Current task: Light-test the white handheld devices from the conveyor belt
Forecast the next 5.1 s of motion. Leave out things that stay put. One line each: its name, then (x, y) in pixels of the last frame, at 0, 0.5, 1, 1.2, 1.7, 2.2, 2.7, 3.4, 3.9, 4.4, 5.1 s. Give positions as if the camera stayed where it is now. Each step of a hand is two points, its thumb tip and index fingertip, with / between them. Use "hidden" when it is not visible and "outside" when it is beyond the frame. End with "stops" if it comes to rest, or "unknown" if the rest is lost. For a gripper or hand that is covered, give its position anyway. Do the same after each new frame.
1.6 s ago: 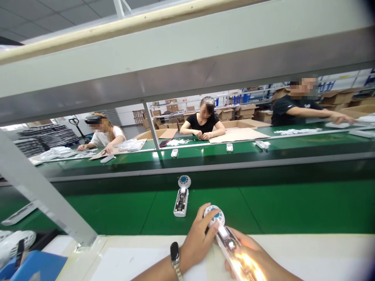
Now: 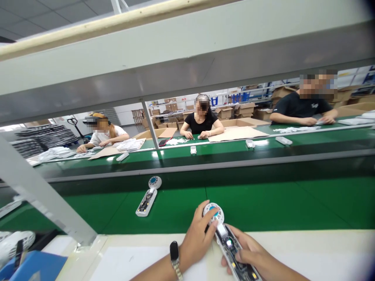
white handheld device with round head: (229, 241) (229, 241) (225, 235) (218, 220) (198, 200) (105, 204) stops
left hand: (216, 221)/(219, 210) (216, 225)/(216, 206) outside/(247, 255) (229, 247)/(234, 232) (214, 230)/(220, 218) (217, 234)/(225, 224) (225, 248)/(233, 239) (233, 254)/(235, 246) (233, 252)/(234, 244) (235, 260)/(234, 249) (234, 256)/(235, 248)
right hand: (235, 258)/(218, 228) (236, 260)/(219, 228) (236, 236)/(225, 221) (236, 230)/(223, 218) (228, 242)/(229, 251) (228, 242)/(232, 251) (229, 242)/(232, 252) (229, 243)/(230, 250) (230, 240)/(231, 247) (227, 243)/(230, 250) (228, 241)/(230, 250)

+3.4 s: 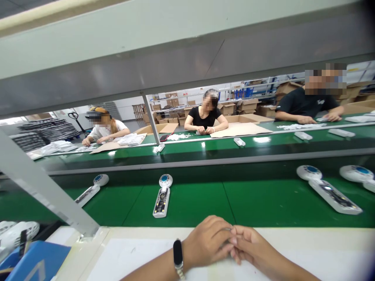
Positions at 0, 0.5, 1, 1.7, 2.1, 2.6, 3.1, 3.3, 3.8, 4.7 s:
white handheld device with round head: (325, 188) (325, 188) (325, 188) (325, 188) (325, 188) (325, 188) (325, 188) (325, 188) (325, 188) (202, 193)
white handheld device with round head: (361, 179) (361, 179) (361, 179) (361, 179) (361, 179) (361, 179) (361, 179) (361, 179) (361, 179) (250, 196)
left hand: (234, 249)/(237, 241) (234, 248)/(236, 240) (236, 255)/(235, 244) (236, 251)/(236, 243) (236, 250)/(235, 245) (235, 250)/(235, 245) (232, 246)/(234, 246) (234, 247)/(235, 244) (232, 246)/(233, 247) (205, 212)/(206, 203)
right hand: (231, 238)/(232, 245) (232, 236)/(232, 242) (229, 239)/(231, 245) (230, 237)/(230, 245) (228, 239)/(229, 244) (228, 239)/(229, 245) (229, 237)/(231, 247) (229, 237)/(230, 245) (228, 240)/(228, 246) (246, 213)/(244, 211)

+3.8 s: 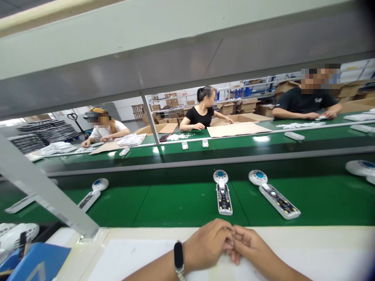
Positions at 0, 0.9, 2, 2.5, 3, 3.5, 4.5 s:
white handheld device with round head: (223, 193) (201, 192) (202, 205) (208, 212) stops
white handheld device with round head: (273, 194) (249, 195) (232, 211) stops
left hand: (232, 245)/(233, 246) (205, 211)/(206, 203) (213, 214)/(207, 203) (213, 217)/(208, 203) (215, 217)/(211, 205) (216, 218)/(212, 204) (217, 224)/(212, 205)
right hand: (227, 239)/(228, 245) (245, 212)/(243, 210) (233, 207)/(228, 210) (231, 214)/(226, 205) (231, 212)/(225, 207) (230, 211)/(225, 205) (228, 215)/(224, 205)

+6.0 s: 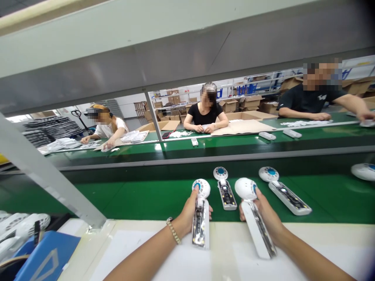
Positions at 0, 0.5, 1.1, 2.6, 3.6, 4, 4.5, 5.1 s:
white handheld device with round head: (201, 212) (194, 186) (50, 202) stops
white handheld device with round head: (254, 217) (85, 194) stops
white handheld device with round head: (225, 189) (225, 189) (199, 186) (209, 208) (213, 207) stops
white handheld device with round head: (285, 191) (285, 191) (250, 189) (240, 209) stops
left hand: (198, 187)/(208, 204) (205, 201)/(202, 183) (209, 200)/(206, 191) (215, 206)/(209, 198) (219, 213)/(213, 198) (220, 213)/(213, 198) (222, 217)/(214, 199) (223, 219)/(216, 198)
right hand: (251, 191)/(241, 207) (257, 189)/(257, 179) (253, 193)/(259, 191) (236, 208)/(231, 199) (237, 208)/(232, 199) (236, 209)/(233, 199) (237, 212)/(233, 199) (240, 213)/(232, 199)

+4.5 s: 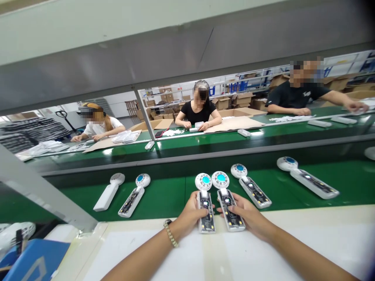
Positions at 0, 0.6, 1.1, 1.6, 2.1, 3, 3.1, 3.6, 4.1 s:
white handheld device with round head: (205, 204) (205, 204) (204, 205) (186, 207) (167, 186) (99, 196) stops
white handheld device with round head: (227, 202) (229, 203) (229, 203) (248, 207) (197, 189) stops
white handheld device with round head: (251, 187) (251, 187) (251, 187) (251, 187) (251, 187) (184, 189) (181, 184) (191, 188) (195, 194)
white handheld device with round head: (306, 179) (306, 179) (306, 179) (306, 179) (306, 179) (235, 183) (237, 183) (228, 191) (225, 195)
left hand: (213, 211)/(206, 195) (214, 213)/(207, 194) (214, 215)/(206, 194) (183, 180)/(193, 194) (184, 188)/(183, 180) (188, 189)/(183, 183) (183, 184)/(181, 180) (197, 186)/(191, 180) (201, 192)/(197, 185)
right hand: (227, 205)/(224, 194) (229, 207)/(223, 194) (232, 207)/(222, 193) (254, 182)/(234, 193) (237, 181)/(236, 174) (236, 184)/(235, 185) (236, 184)/(234, 183) (227, 195)/(228, 187) (229, 195)/(225, 189)

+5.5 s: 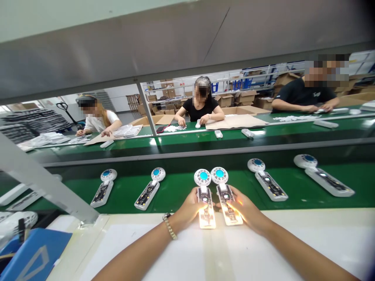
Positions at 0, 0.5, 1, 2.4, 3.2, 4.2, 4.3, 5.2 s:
white handheld device with round head: (205, 199) (204, 198) (205, 200) (189, 200) (152, 177) stops
white handheld device with round head: (226, 197) (227, 196) (227, 198) (244, 215) (199, 184) stops
white handheld device with round head: (267, 180) (267, 180) (267, 180) (267, 180) (189, 181) (180, 180) (182, 183) (202, 200)
white handheld device with round head: (322, 176) (322, 176) (322, 176) (322, 176) (239, 179) (230, 180) (232, 185) (224, 200)
left hand: (211, 203)/(206, 191) (211, 203)/(206, 191) (213, 209)/(207, 192) (183, 176)/(195, 189) (196, 190)/(196, 185) (187, 179)/(186, 182) (191, 182)/(187, 181) (208, 203)/(204, 192)
right hand: (226, 198)/(222, 186) (226, 198)/(222, 186) (226, 204)/(223, 187) (241, 185)/(233, 202) (238, 183)/(243, 180) (230, 185)/(228, 181) (229, 189)/(227, 184) (220, 199)/(218, 189)

